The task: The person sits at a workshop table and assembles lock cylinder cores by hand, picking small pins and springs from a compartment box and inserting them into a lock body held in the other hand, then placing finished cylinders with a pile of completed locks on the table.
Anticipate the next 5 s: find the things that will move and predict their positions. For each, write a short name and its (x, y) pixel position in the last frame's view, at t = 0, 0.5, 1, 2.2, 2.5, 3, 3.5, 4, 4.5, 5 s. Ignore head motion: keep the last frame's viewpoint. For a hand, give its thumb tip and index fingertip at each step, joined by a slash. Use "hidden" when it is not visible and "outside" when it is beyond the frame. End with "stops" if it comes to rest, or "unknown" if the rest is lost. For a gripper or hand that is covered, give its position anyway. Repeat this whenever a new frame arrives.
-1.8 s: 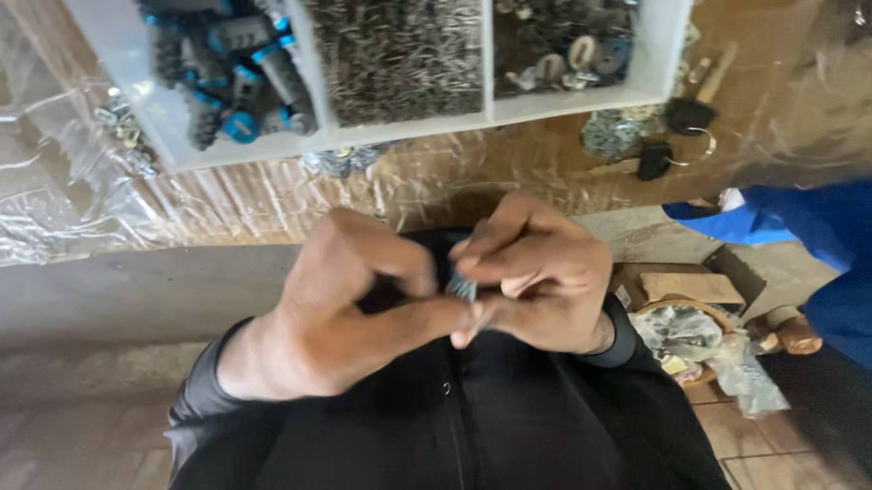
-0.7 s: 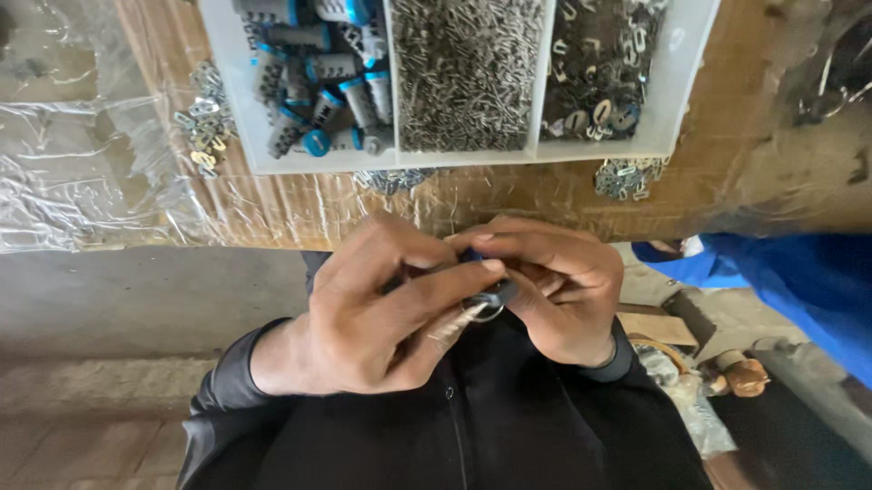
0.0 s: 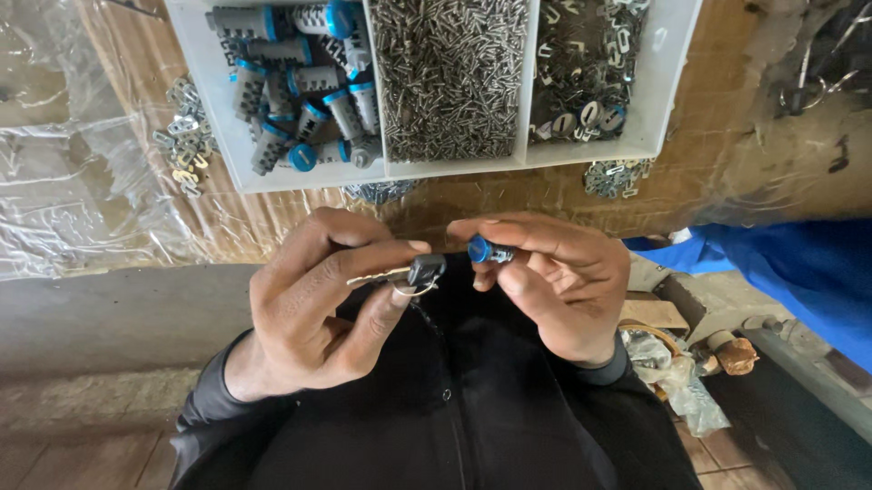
grey lock cylinder core with blue cap: (488, 250) (467, 284) (452, 303) hidden hidden hidden hidden hidden hidden hidden
pair of black-headed keys on a ring: (420, 274) (425, 299) (459, 339) hidden hidden hidden hidden hidden hidden hidden
grey lock cylinder core with blue cap: hidden hidden hidden hidden (414, 126) (549, 42) (547, 72) (557, 56) (565, 40) (567, 39)
left hand: (401, 283)/(401, 248) (418, 290)/(406, 281) (430, 335)/(435, 340) (268, 123)/(214, 78) (425, 115)/(383, 78) (452, 85)/(449, 66) (483, 108)/(468, 80) (485, 110)/(475, 86) (472, 93)/(484, 95) (464, 120)/(435, 128)
right hand: (516, 269)/(495, 229) (488, 280)/(477, 257) (465, 302)/(465, 290) (460, 87)/(458, 46) (519, 144)/(505, 62) (552, 52)/outside (530, 104)/(567, 9) (548, 94)/outside (556, 76)/(572, 11) (544, 72)/(571, 5)

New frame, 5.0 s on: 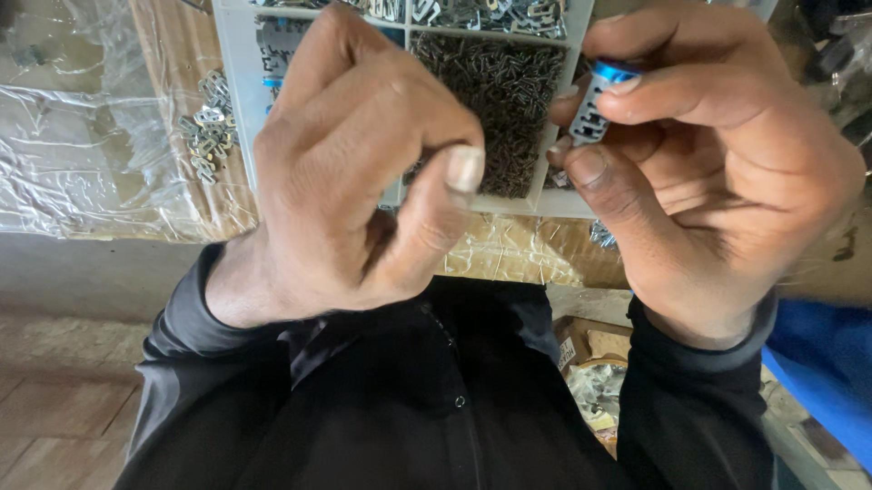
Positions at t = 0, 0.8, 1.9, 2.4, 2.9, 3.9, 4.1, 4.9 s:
grey lock cylinder core with blue cap: (598, 105) (575, 143) (576, 158) (578, 162) (567, 155) (570, 137) (570, 131) (570, 141)
left hand: (485, 167)/(454, 167) (526, 161)/(509, 143) (528, 155)/(492, 131) (518, 161)/(503, 133) (520, 159)/(487, 140) (511, 159)/(506, 138) (514, 154)/(501, 124) (499, 161)/(504, 139)
right hand: (571, 131)/(608, 74) (559, 176)/(606, 99) (548, 184)/(613, 129) (544, 185)/(618, 134) (555, 179)/(601, 139) (565, 171)/(605, 114) (562, 147)/(603, 89) (563, 172)/(608, 114)

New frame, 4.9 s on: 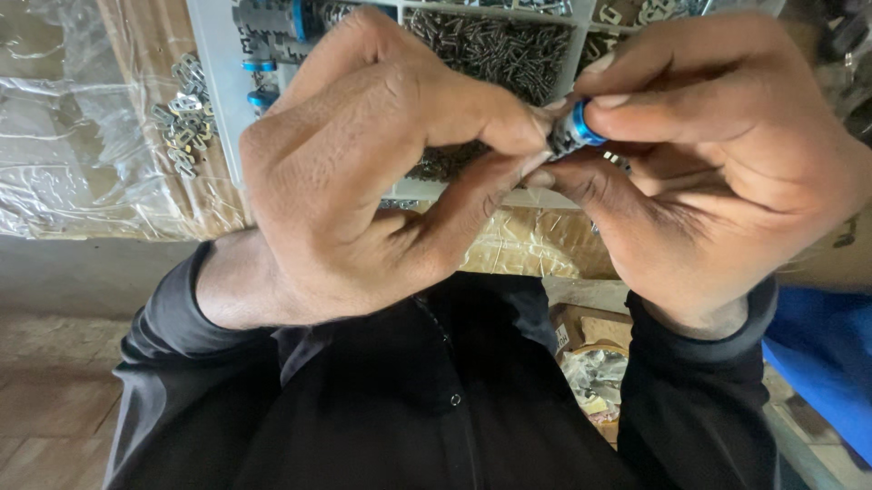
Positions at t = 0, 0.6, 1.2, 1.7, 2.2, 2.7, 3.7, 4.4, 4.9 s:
grey lock cylinder core with blue cap: (574, 128) (610, 75) (580, 130) (577, 134) (571, 142) (555, 163) (586, 108) (590, 106) (567, 134)
left hand: (500, 150)/(508, 126) (497, 111)/(486, 87) (528, 157)/(523, 130) (529, 161)/(520, 132) (516, 164)/(514, 142) (531, 178)/(503, 154) (512, 132)/(507, 107) (515, 121)/(518, 97) (508, 159)/(505, 149)
right hand: (566, 161)/(615, 98) (584, 142)/(628, 81) (548, 161)/(605, 105) (543, 174)/(603, 106) (540, 178)/(608, 111) (546, 171)/(585, 134) (573, 134)/(629, 68) (569, 145)/(632, 72) (551, 160)/(605, 116)

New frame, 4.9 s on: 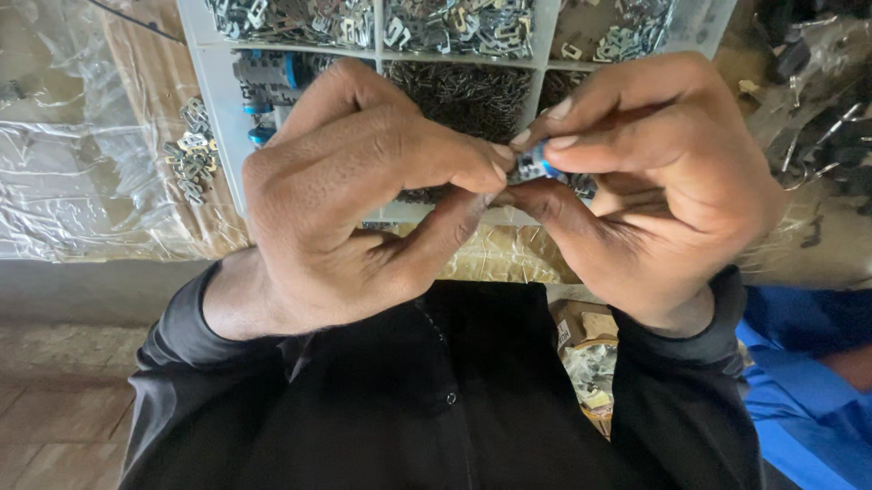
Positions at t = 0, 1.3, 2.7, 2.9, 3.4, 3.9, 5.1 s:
grey lock cylinder core with blue cap: (531, 163) (579, 333) (687, 322) (591, 338) (414, 338) (390, 353) (422, 358)
right hand: (519, 185)/(563, 148) (555, 349)/(597, 331) (650, 327)/(731, 306) (567, 354)/(622, 327) (407, 363)/(419, 327) (385, 368)/(394, 333) (456, 360)/(455, 327)

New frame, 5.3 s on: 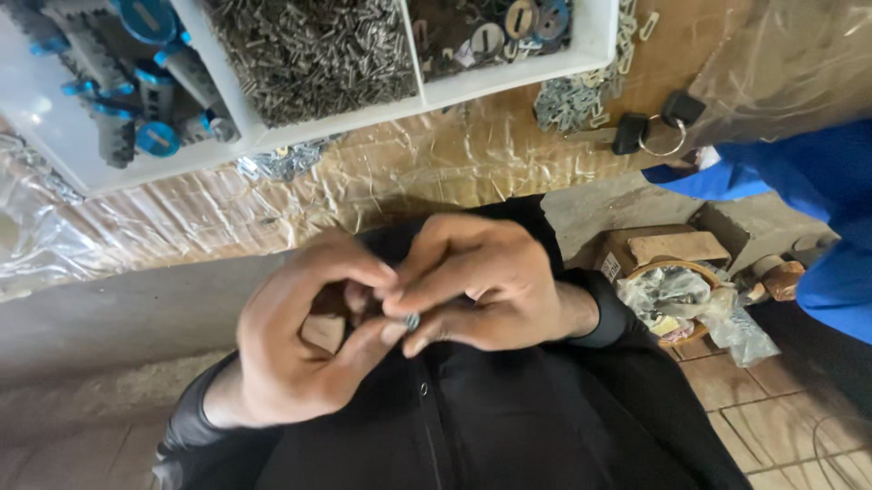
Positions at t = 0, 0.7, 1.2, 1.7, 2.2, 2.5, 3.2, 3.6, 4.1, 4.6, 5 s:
grey lock cylinder core with blue cap: (410, 318) (486, 283) (452, 276) (452, 255) (460, 281) (468, 264) (470, 271) (482, 264) (393, 336) (413, 285) (485, 268)
left hand: (393, 317)/(379, 290) (389, 202)/(338, 134) (355, 245)/(342, 239) (435, 280)/(430, 265) (383, 216)/(377, 184) (408, 289)/(405, 280) (416, 197)/(393, 149) (362, 274)/(382, 271) (378, 347)/(362, 313) (280, 260)/(253, 262) (470, 283)/(476, 279)
right hand: (426, 345)/(403, 304) (486, 300)/(496, 257) (455, 306)/(462, 251) (457, 287)/(462, 239) (458, 309)/(465, 253) (469, 296)/(480, 232) (471, 309)/(472, 252) (474, 297)/(487, 234) (410, 349)/(395, 308) (418, 316)/(412, 256) (490, 296)/(494, 240)

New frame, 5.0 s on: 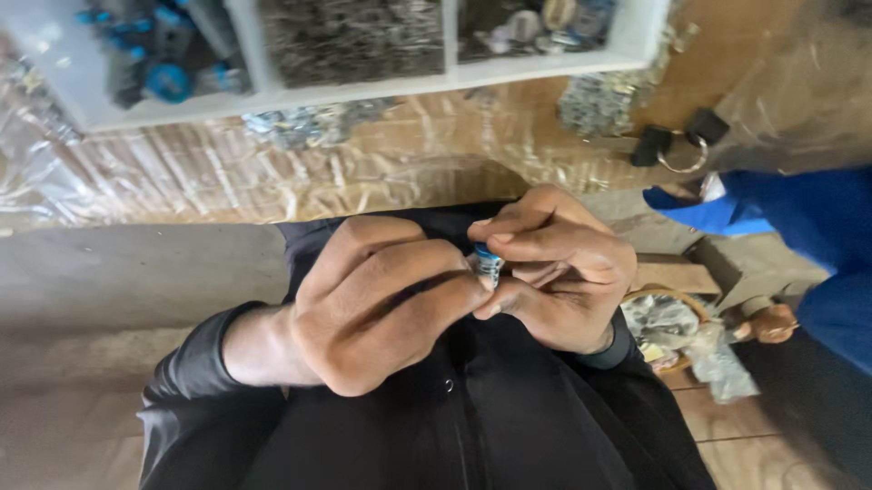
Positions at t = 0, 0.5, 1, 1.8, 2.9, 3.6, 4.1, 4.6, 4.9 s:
grey lock cylinder core with blue cap: (486, 265) (551, 288) (593, 259) (532, 255) (642, 248) (415, 287) hidden hidden hidden
pair of black-headed keys on a ring: (680, 143) (680, 143) (680, 143) (680, 143) (544, 308) (401, 284) (406, 312) hidden hidden
left hand: (470, 278)/(478, 272) (524, 302)/(545, 259) (519, 192)/(525, 141) (446, 229)/(450, 213) (575, 300)/(576, 260) (330, 302)/(342, 283) (360, 312)/(357, 296) outside (191, 26)/outside
right hand: (487, 295)/(499, 238) (543, 319)/(569, 270) (583, 298)/(615, 248) (518, 286)/(551, 233) (636, 257)/(651, 231) (429, 284)/(429, 258) (413, 296)/(405, 264) (511, 7)/outside outside

